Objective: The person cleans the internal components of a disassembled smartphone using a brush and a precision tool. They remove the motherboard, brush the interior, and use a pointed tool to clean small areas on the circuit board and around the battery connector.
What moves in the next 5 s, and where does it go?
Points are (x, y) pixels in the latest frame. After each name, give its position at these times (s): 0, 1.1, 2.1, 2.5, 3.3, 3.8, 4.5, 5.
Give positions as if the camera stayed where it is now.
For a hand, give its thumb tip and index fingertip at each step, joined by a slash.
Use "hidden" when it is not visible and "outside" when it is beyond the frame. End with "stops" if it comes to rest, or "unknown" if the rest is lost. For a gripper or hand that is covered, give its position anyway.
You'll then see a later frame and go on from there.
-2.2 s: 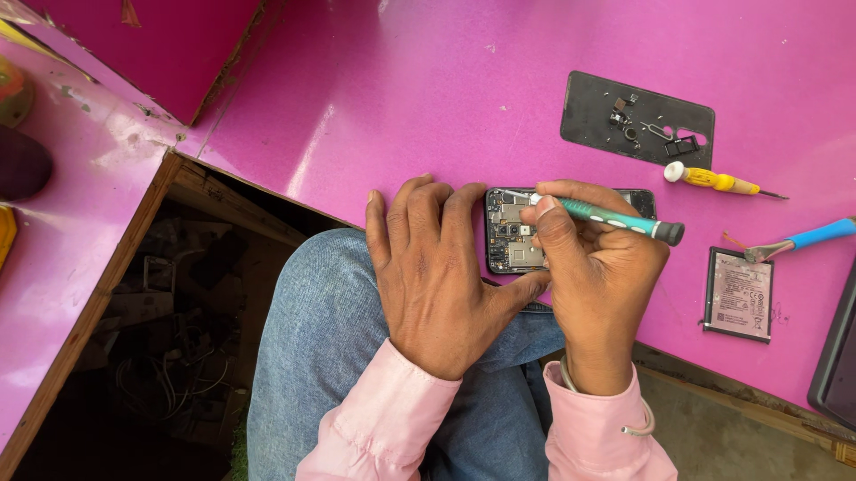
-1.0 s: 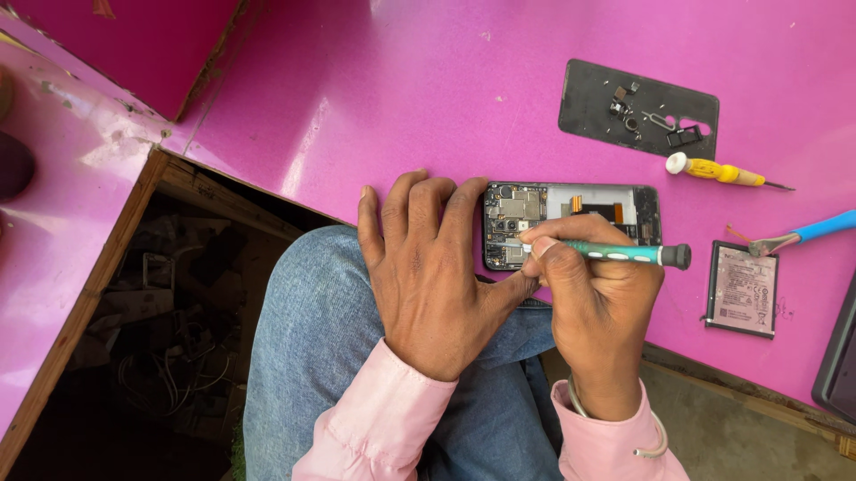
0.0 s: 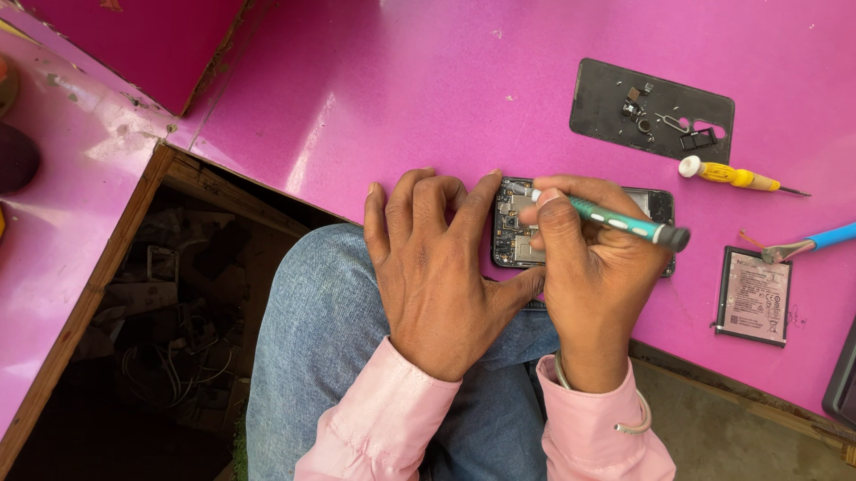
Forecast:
green precision screwdriver: (598, 214) (608, 246) (585, 235) (584, 234) (598, 275) (609, 267) (604, 208) (602, 190)
right hand: (549, 192)/(546, 184) (563, 225)/(554, 216) (523, 213)/(534, 190) (523, 213)/(533, 193) (530, 260)/(533, 240) (535, 273)/(536, 253) (528, 214)/(557, 199) (521, 186)/(553, 180)

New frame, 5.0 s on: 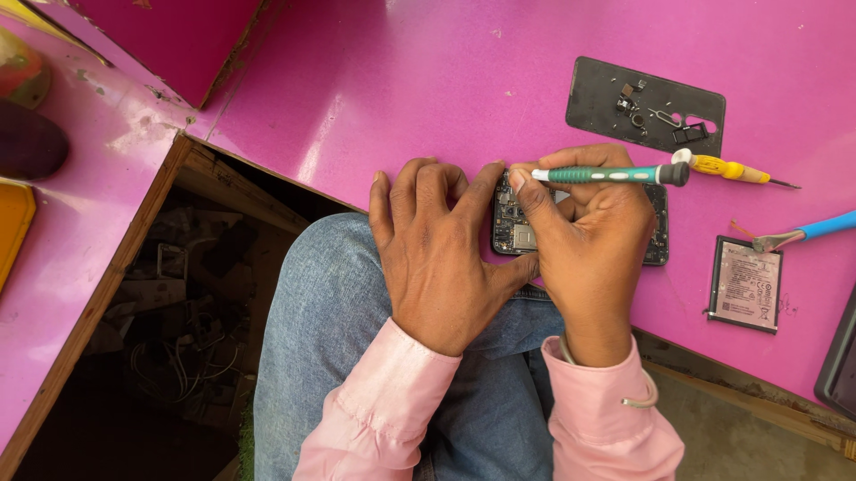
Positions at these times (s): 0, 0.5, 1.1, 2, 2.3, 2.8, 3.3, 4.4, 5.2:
opened smartphone body: (580, 216) (580, 218) (579, 214) (577, 214) (578, 215) (580, 216) (581, 216) (548, 226) (541, 249)
green precision screwdriver: (594, 175) (591, 219) (623, 212) (608, 225) (616, 229) (588, 200) (588, 167) (724, 243) (707, 351)
left hand: (535, 266)/(498, 167) (544, 257)/(494, 166) (544, 261)/(492, 167) (541, 263)/(490, 166) (542, 264)/(491, 166) (541, 256)/(492, 167) (544, 262)/(498, 168) (596, 359)/(511, 292) (621, 330)/(499, 172)
right hand: (517, 173)/(547, 167) (520, 249)/(541, 228) (554, 246)/(571, 221) (540, 249)/(551, 225) (559, 256)/(566, 230) (523, 236)/(533, 209) (518, 195)/(537, 172) (630, 233)/(667, 222) (639, 301)/(658, 299)

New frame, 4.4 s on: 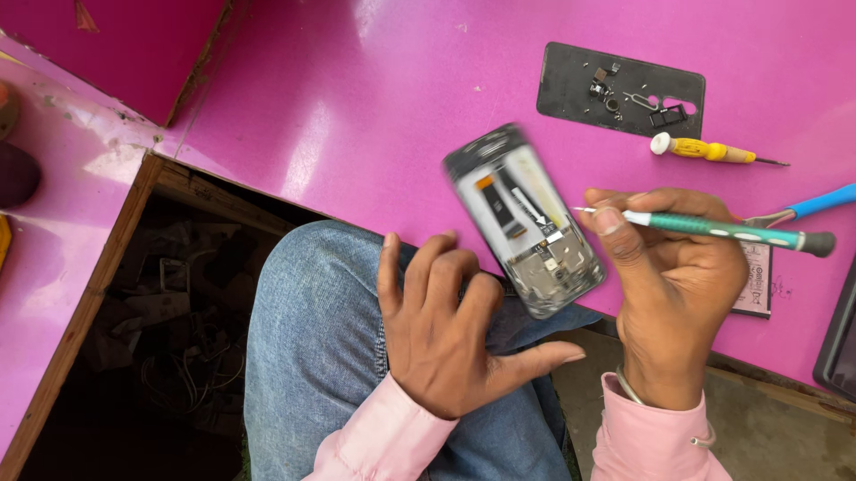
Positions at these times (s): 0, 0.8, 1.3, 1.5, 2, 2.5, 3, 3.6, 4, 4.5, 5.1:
opened smartphone body: (524, 220) (516, 245) (511, 228) (510, 225) (507, 222) (505, 222) (508, 227) (506, 225) (503, 226) (500, 224) (505, 230)
green precision screwdriver: (704, 227) (695, 339) (685, 373) (666, 367) (643, 366) (599, 294) (613, 254) (644, 376) (590, 306) (575, 275) (577, 244)
left hand: (580, 353)/(491, 290) (604, 322)/(466, 168) (581, 316)/(483, 127) (591, 315)/(494, 124) (582, 311)/(493, 125) (575, 295)/(499, 122) (567, 320)/(499, 128) (570, 315)/(496, 131) (573, 305)/(496, 130) (555, 297)/(494, 127) (556, 320)/(494, 132)
right hand: (608, 222)/(645, 209) (624, 291)/(643, 288) (621, 312)/(655, 314) (636, 329)/(638, 315) (613, 339)/(638, 323) (577, 287)/(599, 264) (592, 242)/(609, 220) (619, 350)/(638, 324) (569, 292)/(585, 264) (554, 263)/(568, 234) (550, 224)/(558, 199)

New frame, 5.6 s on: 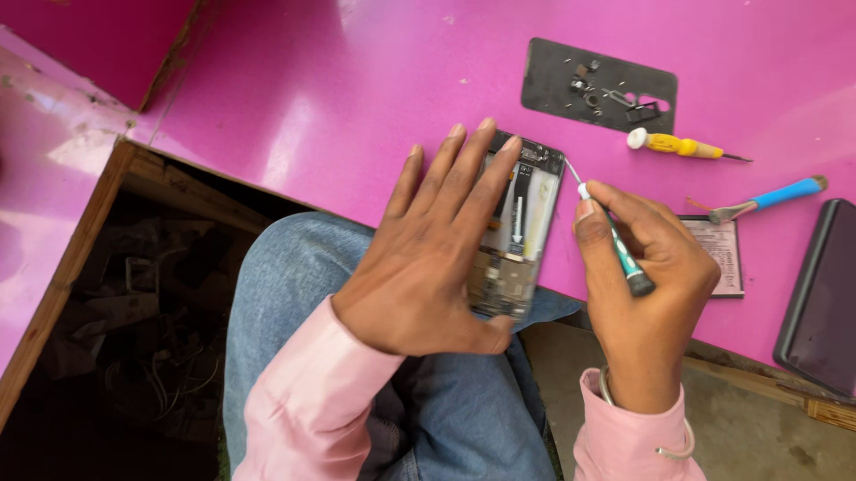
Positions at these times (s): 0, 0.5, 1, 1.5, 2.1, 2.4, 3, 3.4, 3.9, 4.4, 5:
opened smartphone body: (512, 230) (481, 201) (480, 198) (482, 200) (492, 210) (498, 191) (498, 173) (494, 168) (489, 170) (492, 168) (505, 171)
green precision screwdriver: (606, 227) (608, 292) (612, 282) (610, 248) (636, 253) (634, 299) (613, 313) (611, 305) (583, 307) (604, 303) (599, 242)
left hand: (503, 323)/(507, 138) (560, 241)/(506, 114) (556, 232)/(511, 122) (554, 236)/(509, 124) (537, 267)/(535, 134) (519, 272)/(557, 149) (562, 260)/(561, 216) (553, 261)/(559, 215) (563, 249)/(551, 199) (565, 243)/(558, 207) (555, 260)/(561, 224)
right hand: (582, 209)/(594, 186) (586, 271)/(602, 248) (593, 262)/(605, 243) (594, 228)/(600, 211) (613, 231)/(617, 209) (612, 278)/(622, 255) (590, 290)/(608, 265) (588, 283)/(606, 260) (564, 290)/(585, 264) (578, 284)/(600, 255) (574, 226)/(584, 199)

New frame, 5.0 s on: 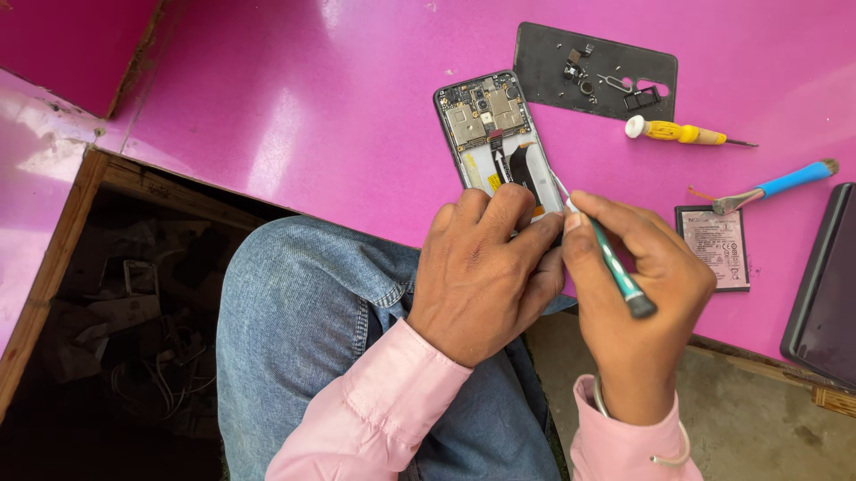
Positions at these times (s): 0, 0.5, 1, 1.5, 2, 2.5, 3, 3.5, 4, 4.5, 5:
opened smartphone body: (499, 167) (501, 170) (501, 187) stops
green precision screwdriver: (599, 239) (577, 194) (599, 280) (562, 139) (545, 134) (465, 151) (667, 283) (806, 250) (775, 215) stops
blue-handled brush: (774, 186) (774, 186) (774, 186) (774, 186) (774, 186) (774, 186) (774, 186) (774, 186) (774, 186) (825, 219) (660, 280)
left hand: (553, 258)/(559, 221) (555, 262)/(554, 230) (561, 276)/(559, 238) (554, 281)/(558, 250) (555, 290)/(547, 270) (541, 284)/(545, 255) (555, 284)/(564, 236) (572, 296)/(563, 245) (540, 245)/(539, 211) (553, 289)/(540, 236) (548, 278)/(539, 241)
right hand: (573, 223)/(583, 194) (564, 171)/(572, 148) (585, 255)/(593, 226) (545, 114)/(551, 100) (532, 104)/(533, 92) (458, 126)/(464, 107) (683, 232)/(645, 219) (763, 252)/(797, 238) (770, 208)/(762, 168) (812, 227)/(818, 198) (613, 261)/(662, 233)

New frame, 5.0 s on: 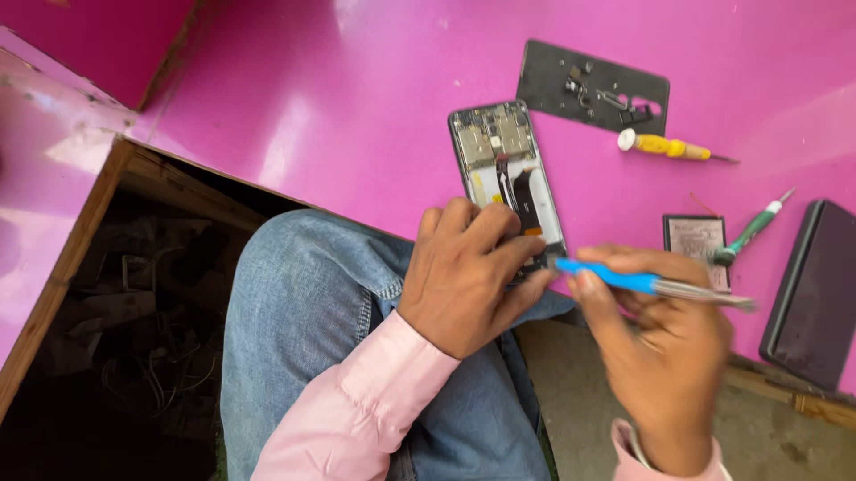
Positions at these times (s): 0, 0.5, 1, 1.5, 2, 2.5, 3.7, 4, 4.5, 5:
blue-handled brush: (649, 283) (682, 255) (662, 305) (664, 295) (671, 304) (549, 296) (583, 334) (593, 333) (546, 264) (531, 141)
left hand: (546, 279)/(538, 244) (548, 280)/(537, 247) (551, 282)/(540, 249) (551, 281)/(540, 248) (514, 293)/(489, 228) (497, 293)/(490, 228) (508, 320)/(479, 100) (508, 313)/(479, 98) (508, 290)/(475, 90) (508, 293)/(466, 88)
right hand: (606, 265)/(652, 240) (619, 230)/(633, 217) (622, 277)/(612, 274) (630, 281)/(619, 277) (623, 291)/(630, 274) (535, 303)/(544, 276) (547, 325)/(569, 296) (554, 325)/(576, 295) (517, 262)/(530, 230) (491, 143)/(500, 111)

